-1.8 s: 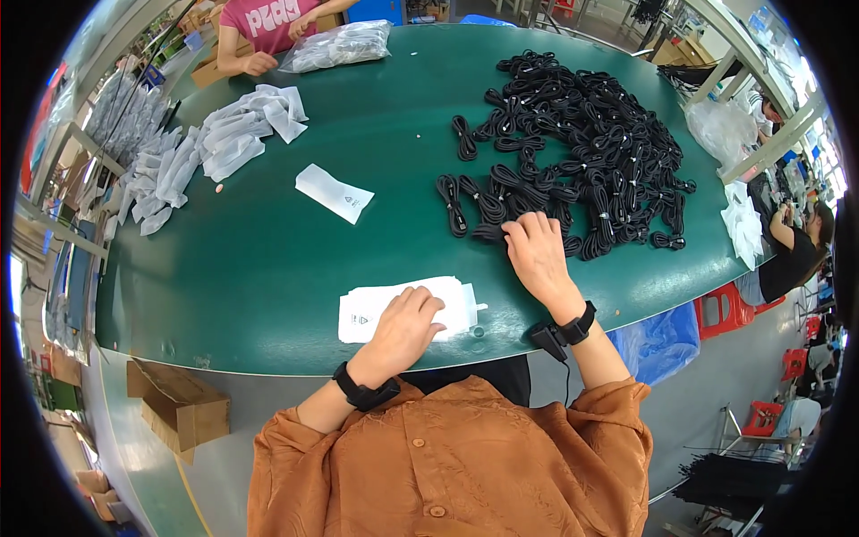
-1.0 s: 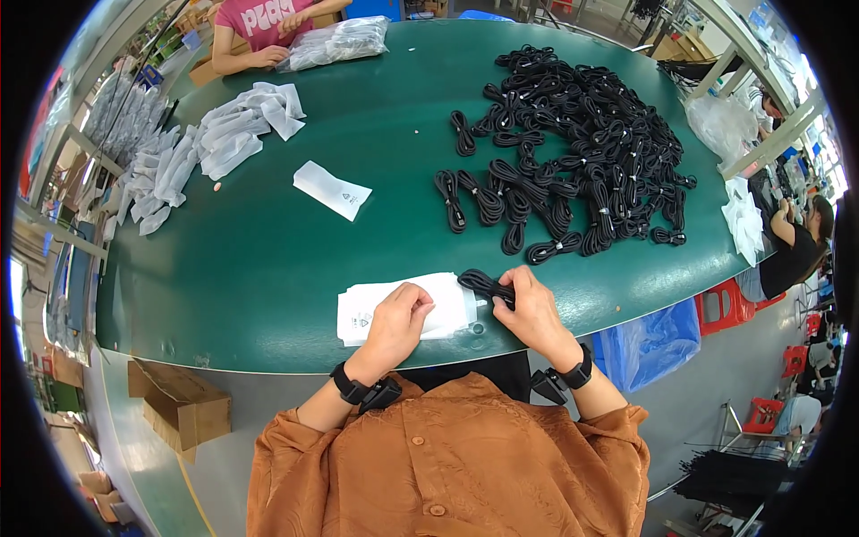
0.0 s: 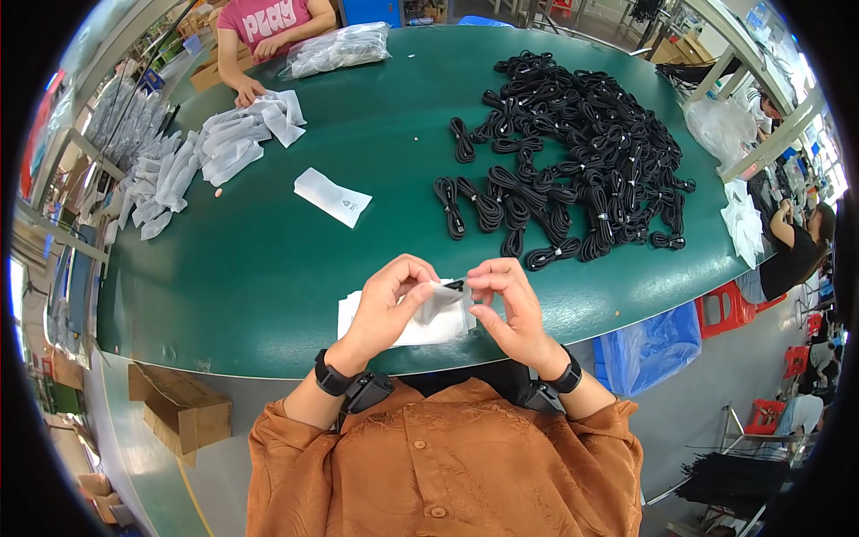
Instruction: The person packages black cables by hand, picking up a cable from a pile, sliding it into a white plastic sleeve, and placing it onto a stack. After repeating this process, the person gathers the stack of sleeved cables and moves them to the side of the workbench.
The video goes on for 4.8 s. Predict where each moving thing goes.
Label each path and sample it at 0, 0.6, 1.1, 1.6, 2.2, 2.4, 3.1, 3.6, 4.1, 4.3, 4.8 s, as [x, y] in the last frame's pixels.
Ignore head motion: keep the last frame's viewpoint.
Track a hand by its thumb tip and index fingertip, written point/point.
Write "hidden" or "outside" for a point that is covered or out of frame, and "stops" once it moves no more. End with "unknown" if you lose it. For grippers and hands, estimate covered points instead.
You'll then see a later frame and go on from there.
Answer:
coiled black cable: [552, 254] [564, 261] [492, 307] [482, 326] hidden hidden hidden hidden hidden hidden hidden
coiled black cable: [513, 240] [513, 240] [513, 240] [513, 240] [513, 240] [524, 241] [481, 328] [460, 317] hidden hidden hidden
coiled black cable: [481, 203] [481, 203] [481, 203] [481, 203] [481, 203] [481, 203] [481, 203] [481, 203] [481, 203] [476, 198] [483, 297]
white plastic sleeve: [427, 309] [338, 241] [330, 242] stops
white plastic sleeve: hidden [400, 311] [395, 312] [398, 317] [364, 252] [348, 224] [355, 216] stops
white plastic sleeve: hidden hidden hidden hidden [399, 312] [399, 312] [398, 314] [402, 304] [359, 263] [338, 237] [332, 231]
left hand: [432, 288]/[428, 286] [339, 252]/[334, 239] [440, 318]/[436, 314] [444, 321]/[444, 320] [344, 245]/[346, 239] [351, 258]/[344, 240] [433, 316]/[430, 312] [435, 315]/[433, 312] [332, 243]/[335, 238] [354, 257]/[352, 247] [439, 316]/[436, 311]
right hand: [469, 309]/[464, 285] [554, 274]/[561, 265] [502, 317]/[506, 298] [479, 333]/[471, 316] [486, 274]/[479, 251] [511, 261]/[514, 245] [500, 345]/[489, 319] [480, 332]/[462, 316] [474, 243]/[467, 214] [486, 227]/[486, 210] [507, 309]/[503, 293]

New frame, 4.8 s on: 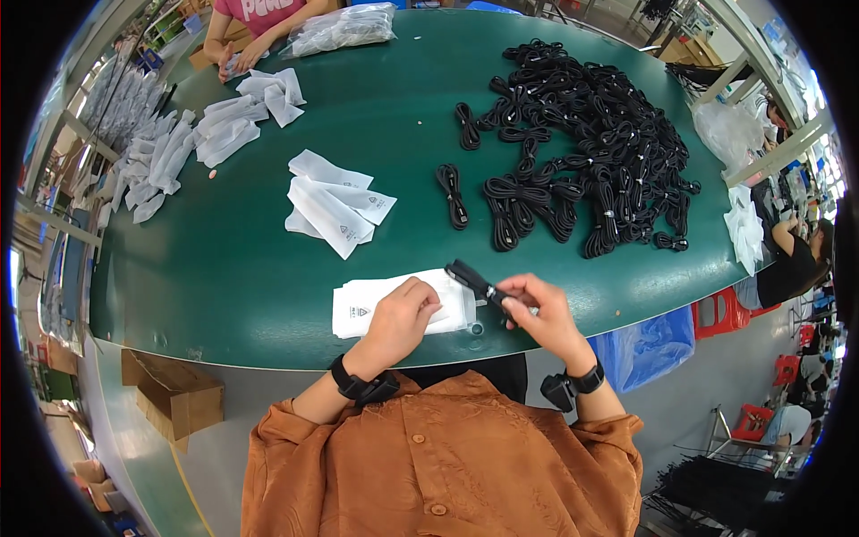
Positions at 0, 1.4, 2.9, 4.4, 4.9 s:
coiled black cable: [486, 291] [458, 303] hidden hidden hidden
coiled black cable: [452, 196] [452, 196] [482, 306] [473, 293] hidden
white plastic sleeve: [395, 302] [411, 303] [306, 266] stops
white plastic sleeve: hidden hidden [395, 301] [402, 302] [368, 246]
left hand: [437, 305]/[433, 300] [428, 296]/[423, 292] [439, 300]/[433, 297] [432, 300]/[432, 297] [337, 230]/[346, 227]
right hand: [506, 301]/[502, 284] [452, 309]/[450, 287] [499, 314]/[491, 284] [470, 299]/[467, 278] [489, 261]/[488, 232]

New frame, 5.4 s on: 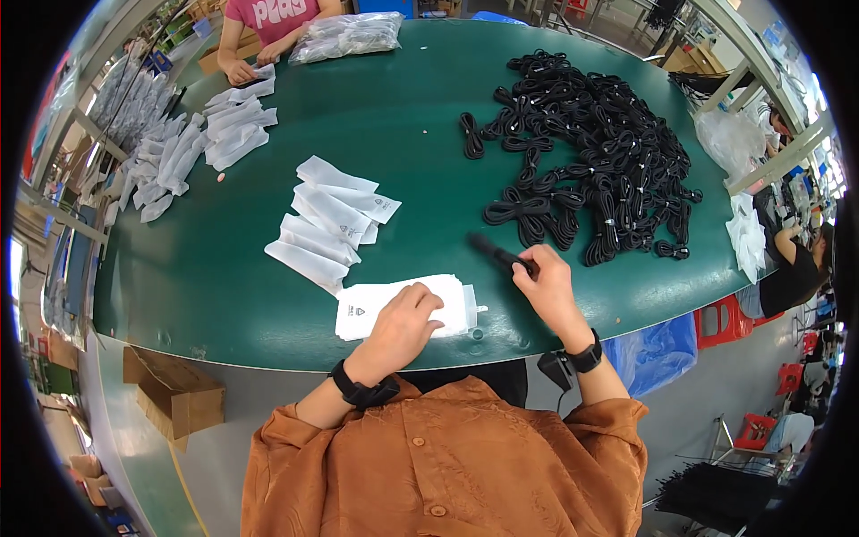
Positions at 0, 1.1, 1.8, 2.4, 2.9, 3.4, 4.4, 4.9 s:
coiled black cable: [503, 256] [468, 320] hidden hidden hidden hidden hidden hidden
coiled black cable: [517, 209] [517, 209] [512, 214] [493, 299] [479, 321] [476, 325] hidden hidden
coiled black cable: [532, 228] [532, 228] [532, 228] [532, 228] [532, 228] [532, 228] [532, 228] [495, 263]
white plastic sleeve: [397, 306] [406, 311] [326, 236] stops
white plastic sleeve: hidden hidden [398, 304] [395, 306] [397, 305] [399, 316] [347, 235] [359, 226]
left hand: [437, 312]/[437, 303] [436, 308]/[434, 307] [320, 235]/[311, 224] [437, 311]/[435, 306] [435, 311]/[433, 308] [445, 333]/[443, 327] [317, 227]/[320, 221] [442, 309]/[442, 302]
right hand: [519, 268]/[526, 262] [469, 328]/[470, 306] [526, 235]/[524, 216] [506, 310]/[503, 291] [487, 321]/[475, 305] [489, 307]/[476, 319] [500, 259]/[503, 231] [513, 292]/[522, 282]

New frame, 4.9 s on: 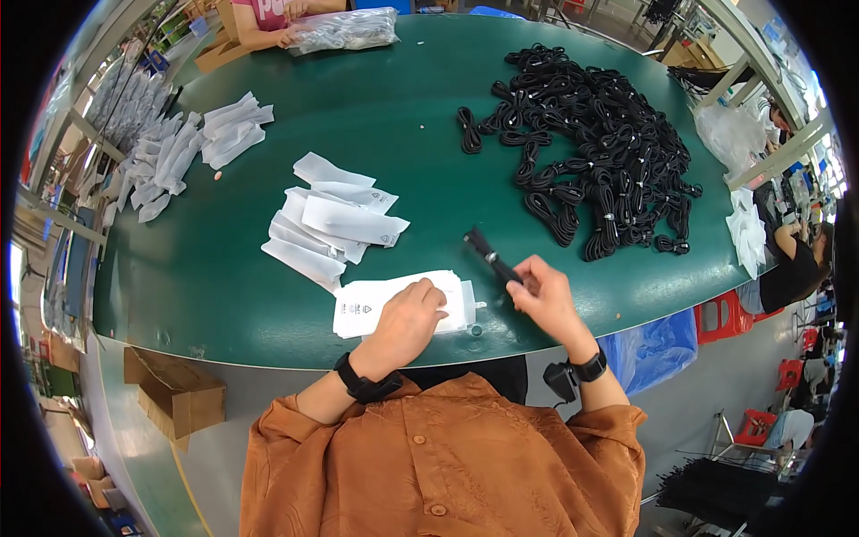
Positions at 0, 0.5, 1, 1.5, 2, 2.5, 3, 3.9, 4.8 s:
coiled black cable: [494, 259] [481, 317] [475, 317] [470, 314] [436, 286] [419, 274] [433, 277] hidden hidden
coiled black cable: [549, 219] [549, 219] [549, 219] [549, 219] [549, 219] [549, 219] [549, 219] [542, 224] [468, 317]
white plastic sleeve: [395, 303] [394, 299] [387, 284] [395, 298] [413, 300] [407, 306] [420, 298] [333, 189] [333, 189]
left hand: [441, 305]/[440, 298] [430, 302]/[427, 300] [428, 305]/[428, 303] [432, 300]/[430, 298] [411, 274]/[407, 279] [405, 251]/[425, 249] [409, 252]/[430, 250] [429, 305]/[429, 292] [434, 306]/[432, 302]
right hand: [512, 288]/[521, 277] [507, 332]/[510, 323] [500, 302]/[490, 323] [474, 321]/[468, 299] [442, 302]/[436, 270] [428, 294]/[431, 277] [445, 282]/[449, 280] [555, 228]/[562, 223] [472, 321]/[467, 312]

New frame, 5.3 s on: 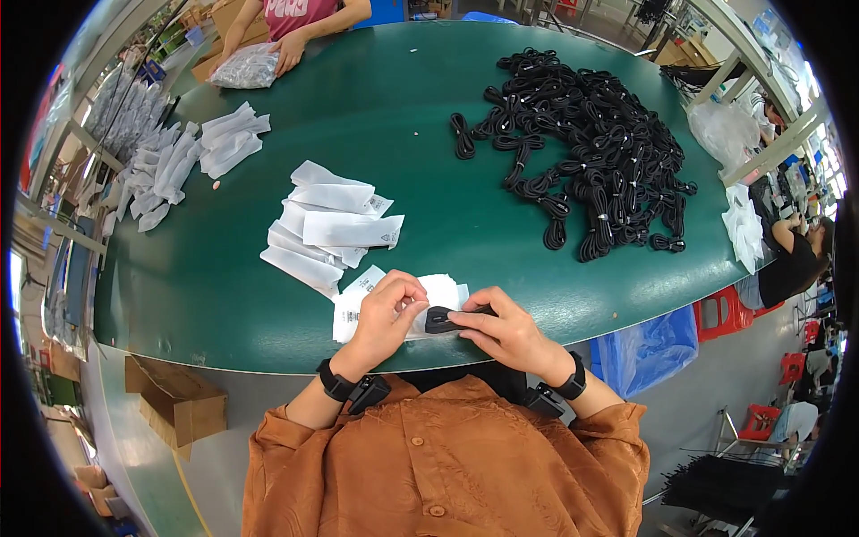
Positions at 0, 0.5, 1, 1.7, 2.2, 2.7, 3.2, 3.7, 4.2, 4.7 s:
coiled black cable: [448, 320] [516, 295] [501, 288] [476, 322] [462, 277] hidden hidden hidden hidden hidden
coiled black cable: [554, 231] [554, 231] [554, 231] [554, 231] [554, 231] [544, 242] [536, 250] [475, 327] [466, 320] [445, 297]
coiled black cable: hidden hidden hidden hidden hidden hidden [537, 191] [535, 213] stops
coiled black cable: hidden hidden hidden hidden hidden hidden [524, 210] [499, 203] stops
white plastic sleeve: [387, 298] [389, 298] [391, 294] [405, 292] [427, 287] [371, 238] [339, 254] stops
white plastic sleeve: hidden hidden hidden hidden hidden [394, 310] [394, 310] [393, 307] [397, 301] [414, 306]
left hand: [425, 305]/[422, 302] [420, 304]/[417, 303] [432, 314]/[429, 307] [439, 316]/[439, 312] [439, 279]/[431, 277] [332, 225]/[340, 216] [437, 310]/[435, 303] [427, 305]/[423, 302] [435, 308]/[434, 305] [422, 285]/[418, 285]
right hand: [466, 331]/[454, 316] [500, 304]/[506, 276] [511, 300]/[512, 279] [468, 329]/[466, 311] [466, 299]/[472, 270] [510, 238]/[516, 219] [546, 266]/[547, 251] [499, 331]/[486, 313] [476, 331]/[464, 317] [458, 314]/[444, 308]

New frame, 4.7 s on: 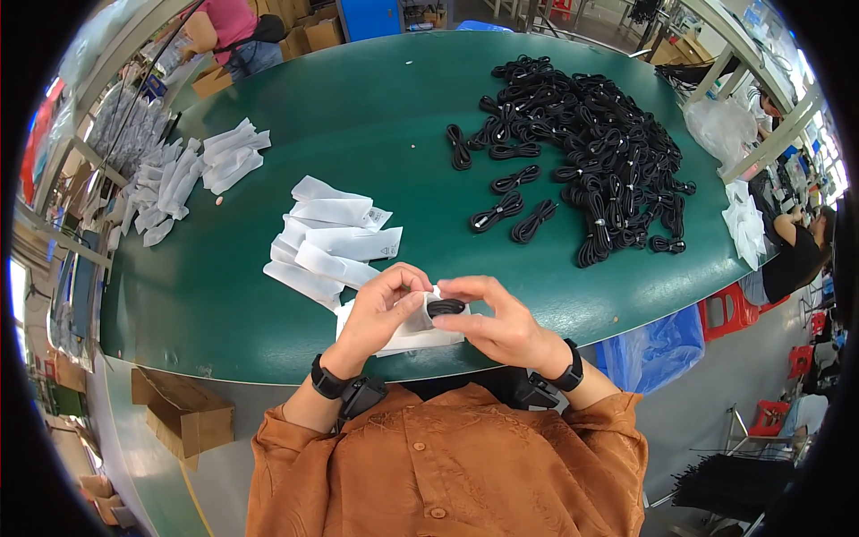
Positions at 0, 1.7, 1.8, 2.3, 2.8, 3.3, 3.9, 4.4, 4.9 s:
coiled black cable: [533, 222] [477, 327] [476, 329] [462, 333] [437, 291] hidden hidden hidden hidden
coiled black cable: [497, 212] [497, 212] [497, 212] [497, 212] [497, 212] [497, 212] [499, 225] [489, 302] [471, 313]
white plastic sleeve: [416, 317] [347, 229] [347, 229] [347, 229] [347, 229] [347, 229] hidden hidden hidden
white plastic sleeve: hidden [398, 318] [398, 318] [407, 327] [424, 306] [434, 318] [346, 228] stops
left hand: [424, 296]/[420, 296] [426, 319]/[422, 315] [425, 319]/[421, 314] [433, 320]/[433, 319] [425, 283]/[424, 288] [419, 270]/[437, 268] [396, 300]/[395, 282] [436, 323]/[435, 312] [432, 317]/[429, 312]
right hand: [460, 324]/[445, 318] [500, 346]/[492, 325] [500, 346]/[491, 326] [480, 342]/[465, 332] [453, 300]/[439, 288] [448, 304]/[439, 297] [516, 224]/[510, 211] [488, 311]/[483, 288] [483, 326]/[473, 298]

